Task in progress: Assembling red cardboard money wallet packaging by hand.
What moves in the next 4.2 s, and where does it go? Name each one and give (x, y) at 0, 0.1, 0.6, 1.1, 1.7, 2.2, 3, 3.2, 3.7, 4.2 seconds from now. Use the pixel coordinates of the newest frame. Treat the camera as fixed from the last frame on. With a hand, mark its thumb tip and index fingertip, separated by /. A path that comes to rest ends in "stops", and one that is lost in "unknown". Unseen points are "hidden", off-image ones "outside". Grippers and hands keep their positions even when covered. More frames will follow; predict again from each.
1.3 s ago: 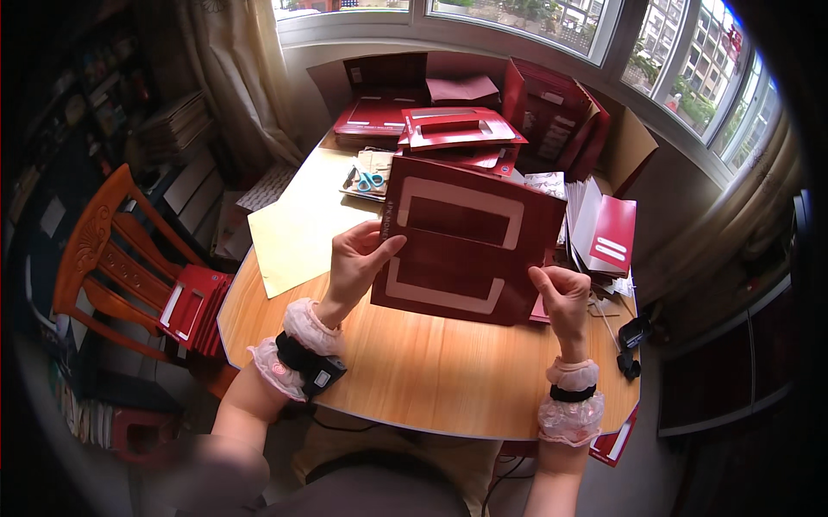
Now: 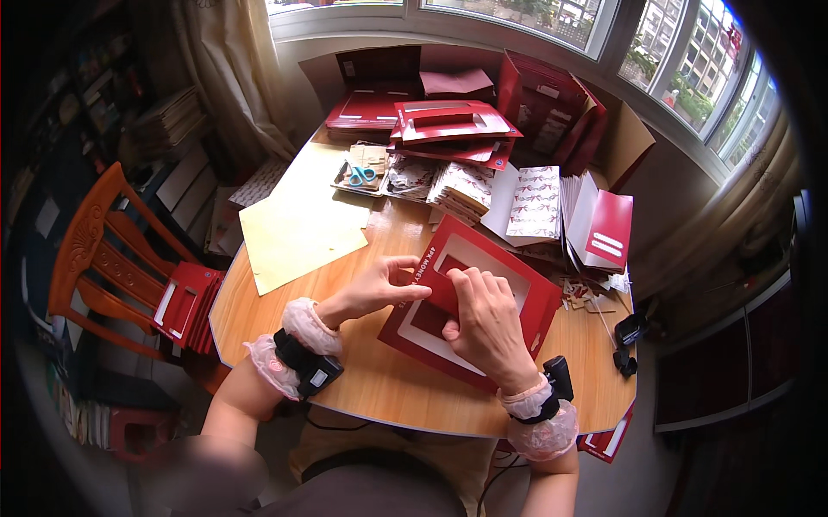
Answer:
red cardboard wallet packaging with window cutouts: (471, 304) (466, 309) (458, 319) (452, 317) (456, 309) (459, 309) (470, 311) (467, 314) (476, 307) (474, 311)
left hand: (427, 289)/(433, 272) (430, 297)/(435, 281) (436, 306)/(440, 293) (432, 302)/(435, 291) (430, 304)/(435, 288) (433, 300)/(439, 287) (425, 275)/(431, 278) (427, 273)/(428, 282) (429, 286)/(432, 288) (430, 284)/(430, 289)
right hand: (459, 316)/(455, 275) (459, 319)/(454, 283) (468, 328)/(465, 297) (456, 329)/(450, 292) (441, 332)/(445, 290) (451, 322)/(455, 290) (466, 318)/(469, 293) (462, 321)/(464, 294) (473, 315)/(476, 287) (468, 319)/(469, 293)

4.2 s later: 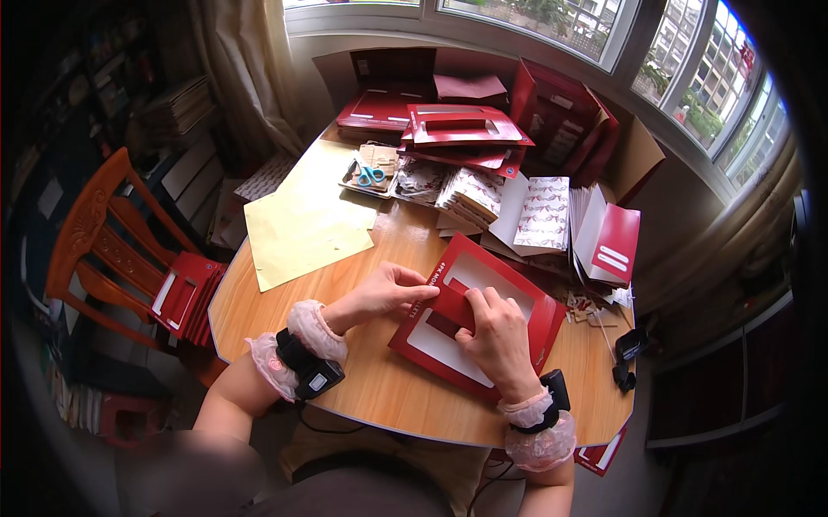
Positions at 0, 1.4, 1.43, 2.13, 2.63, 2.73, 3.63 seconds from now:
red cardboard wallet packaging with window cutouts: (476, 318) (466, 313) (465, 313) (462, 315) (455, 316) stops
left hand: (434, 289)/(433, 294) (434, 308)/(440, 281) (433, 307)/(439, 282) (428, 306)/(436, 286) stops
right hand: (470, 326)/(472, 300) (461, 330)/(457, 309) (461, 331)/(458, 310) (454, 335)/(463, 320) (471, 332)/(468, 318) (467, 337)/(467, 324) (457, 340)/(458, 330)

